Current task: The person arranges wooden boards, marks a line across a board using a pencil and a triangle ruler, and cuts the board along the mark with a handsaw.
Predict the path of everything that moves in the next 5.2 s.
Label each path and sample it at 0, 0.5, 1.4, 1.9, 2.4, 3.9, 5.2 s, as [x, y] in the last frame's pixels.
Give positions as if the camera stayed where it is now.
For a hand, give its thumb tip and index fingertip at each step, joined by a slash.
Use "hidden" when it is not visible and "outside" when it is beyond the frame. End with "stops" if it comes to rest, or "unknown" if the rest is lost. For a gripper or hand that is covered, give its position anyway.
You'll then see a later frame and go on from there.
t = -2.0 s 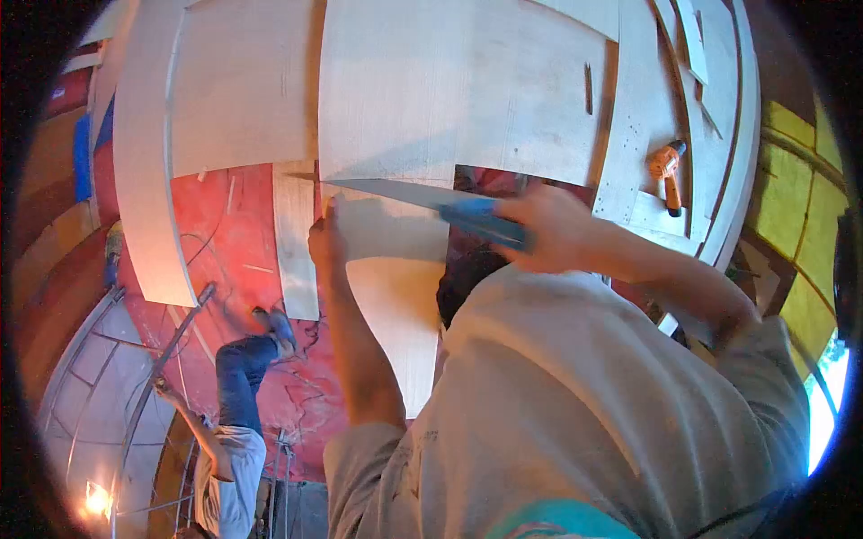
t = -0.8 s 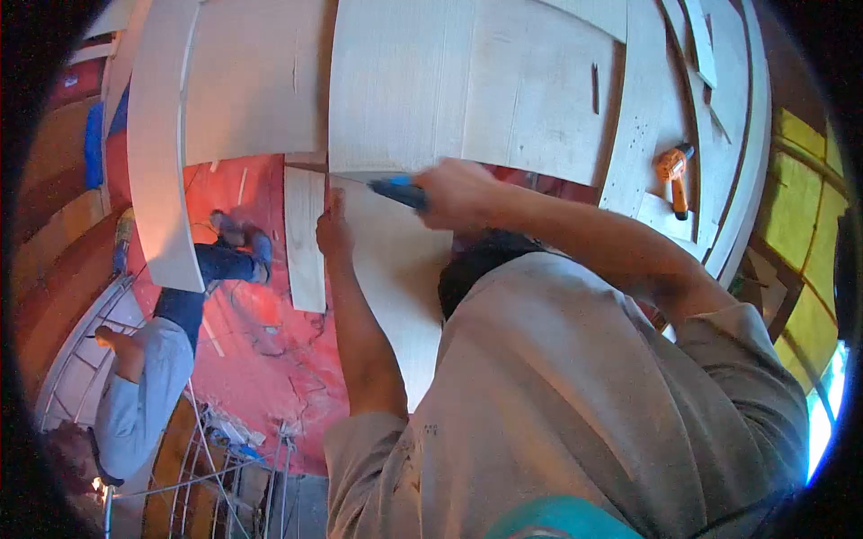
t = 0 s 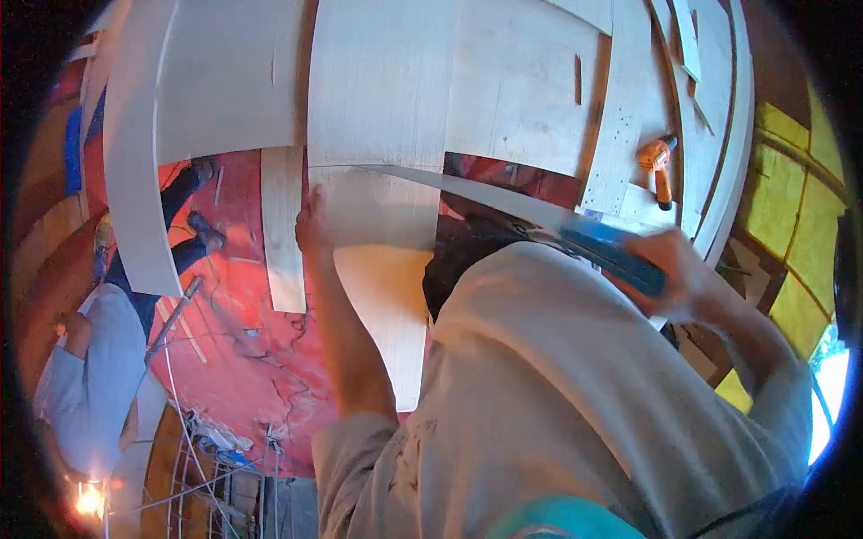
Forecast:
handsaw with blue handle: [526, 209] [400, 177] [536, 211] [563, 213] [488, 183] [503, 190] [455, 177]
right hand: [625, 289]/[612, 263] [476, 215]/[475, 202] [633, 286]/[618, 260] [656, 291]/[647, 270] [554, 234]/[553, 222] [587, 254]/[576, 234] [528, 211]/[534, 205]

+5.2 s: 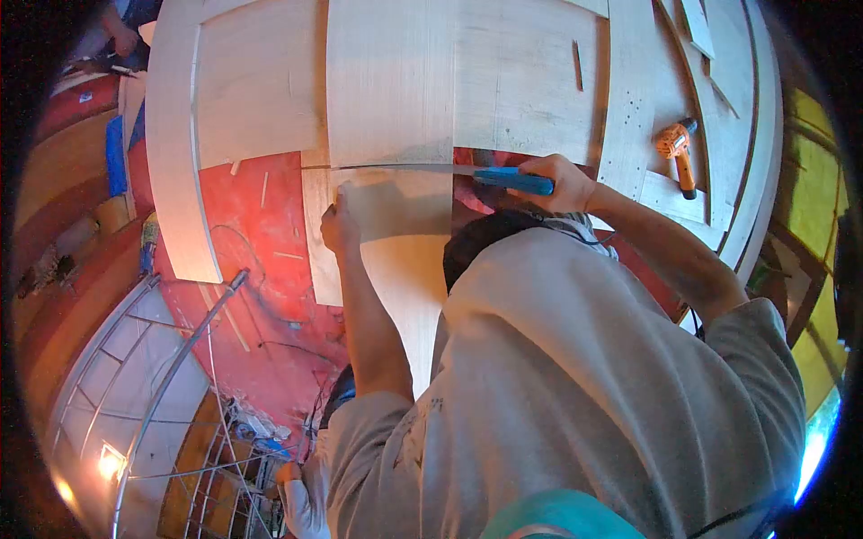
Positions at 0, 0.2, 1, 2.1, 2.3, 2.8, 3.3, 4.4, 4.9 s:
handsaw with blue handle: [445, 170] [454, 171] [490, 177] [731, 213] [766, 235] [749, 284] [763, 236] [762, 107] [678, 90]
plywood board end section: [402, 267] [405, 265] [397, 262] [670, 55] [766, 45] [731, 63] [716, 99] [697, 83] [697, 83]
rectangular plywood board: [390, 67] [390, 67] [390, 67] [390, 67] [390, 67] [390, 67] [390, 67] outside outside
right hand: [518, 199]/[525, 192] [522, 203]/[525, 194] [544, 209]/[541, 198] [766, 283]/[771, 269] [756, 329]/[752, 329] [720, 351]/[709, 356] [744, 307]/[735, 310] [756, 166]/[749, 181] [702, 194]/[692, 215]

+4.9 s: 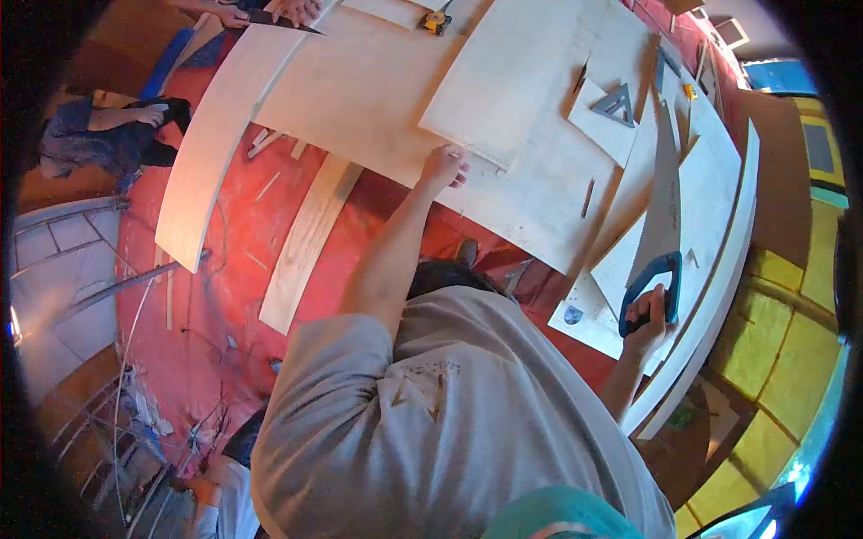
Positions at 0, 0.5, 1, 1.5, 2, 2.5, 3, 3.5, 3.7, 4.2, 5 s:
handsaw with blue handle: [661, 222] [561, 204] [522, 175] [528, 177] [531, 153] [515, 141] [515, 133] [509, 126] [510, 126] [511, 126] [542, 120]
left hand: [460, 155]/[461, 158] [337, 274]/[338, 281] [349, 262]/[350, 263] [399, 209]/[395, 214] [739, 427]/[737, 408] [819, 407]/[789, 424] unknown
right hand: [660, 288]/[650, 303] [582, 297]/[574, 314] [503, 258]/[518, 261] [505, 279]/[507, 272] [503, 245]/[507, 238] [480, 234]/[485, 220] [466, 222]/[483, 195] [464, 224]/[482, 217] [463, 223]/[484, 216] [463, 225]/[481, 216] [516, 200]/[526, 202]

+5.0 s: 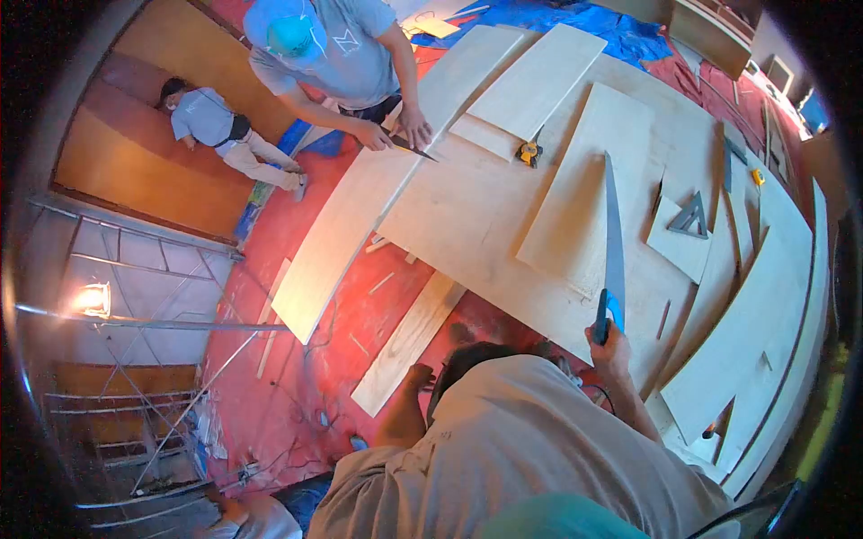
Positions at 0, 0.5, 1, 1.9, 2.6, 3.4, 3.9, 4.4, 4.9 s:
handsaw with blue handle: [614, 256] [582, 240] [470, 258] [421, 281] [366, 266] [338, 253] [338, 247] [334, 233] [338, 213]
long plywood board: [374, 172] [374, 172] [374, 172] [375, 172] [356, 224] [384, 201] [380, 217] [379, 214] [373, 207]
left hand: [432, 366]/[437, 369] [402, 314]/[406, 315] [374, 266]/[375, 267] [327, 206]/[325, 215] [308, 285]/[306, 300] [348, 226]/[344, 215] [347, 225]/[345, 214] [338, 228]/[338, 231] [331, 220]/[334, 220]
right hand: [588, 330]/[598, 332] [593, 302]/[590, 314] [516, 335]/[534, 339] [430, 367]/[476, 346] [394, 309]/[410, 283] [352, 293]/[368, 288] [346, 301]/[365, 284] [346, 275]/[355, 275] [350, 238]/[361, 239]

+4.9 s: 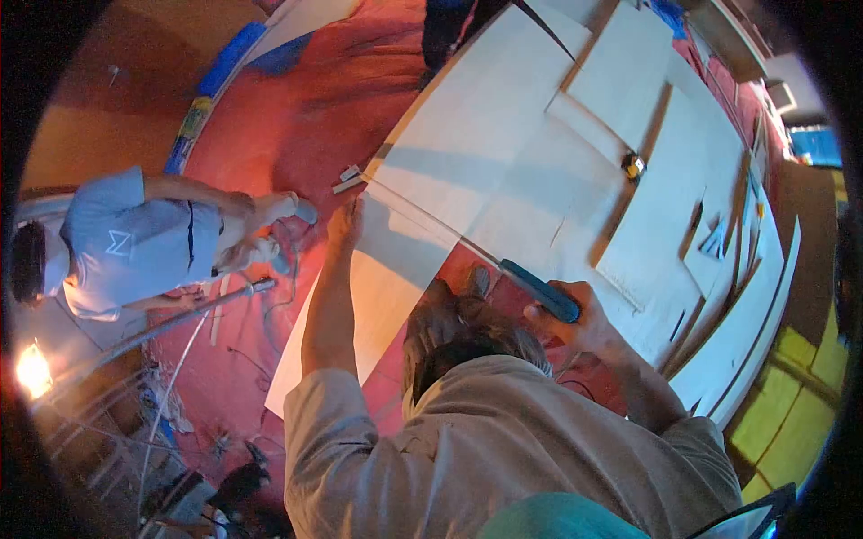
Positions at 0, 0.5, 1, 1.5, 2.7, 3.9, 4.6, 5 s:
handsaw with blue handle: [472, 248] [433, 232] [434, 238] [423, 230] [436, 238] [440, 239] [385, 196] [459, 250]
long plywood board: [431, 182] [428, 191] [426, 196] stops
left hand: [361, 195]/[358, 191] [358, 192]/[359, 201] [356, 193]/[360, 196] [359, 194]/[365, 197] [366, 210]/[363, 209] stops
right hand: [528, 315]/[530, 307] [479, 294]/[496, 296] [485, 308]/[501, 302] [463, 290]/[485, 294] [493, 309]/[492, 301] [487, 301]/[481, 285] [423, 251]/[421, 241] [522, 337]/[521, 319]

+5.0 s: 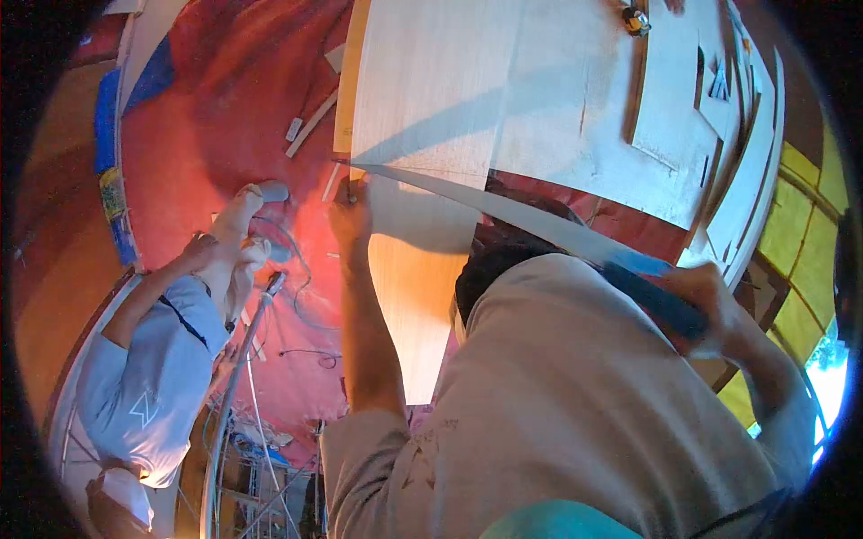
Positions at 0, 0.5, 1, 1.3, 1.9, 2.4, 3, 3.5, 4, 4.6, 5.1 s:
handsaw with blue handle: [539, 224] [458, 194] [363, 170] [527, 220] [539, 225] [567, 237] [577, 233] [478, 194] [429, 180] [496, 205] [452, 189]
left hand: [365, 181]/[360, 181] [360, 179]/[356, 174] [360, 183]/[355, 176] [365, 181]/[362, 177] [363, 179]/[361, 179] [364, 181]/[358, 182] [364, 185]/[363, 184] [362, 178]/[358, 180] [369, 180]/[363, 178] [397, 194]/[372, 191] [396, 192]/[365, 190]
right hand: [651, 321]/[646, 303] [544, 262]/[539, 243] [438, 215]/[440, 202] [599, 286]/[589, 268] [612, 294]/[611, 284] [657, 329]/[645, 306] [657, 310]/[649, 291] [544, 251]/[537, 234] [482, 211]/[486, 209] [560, 262]/[554, 245] [519, 241]/[514, 223]

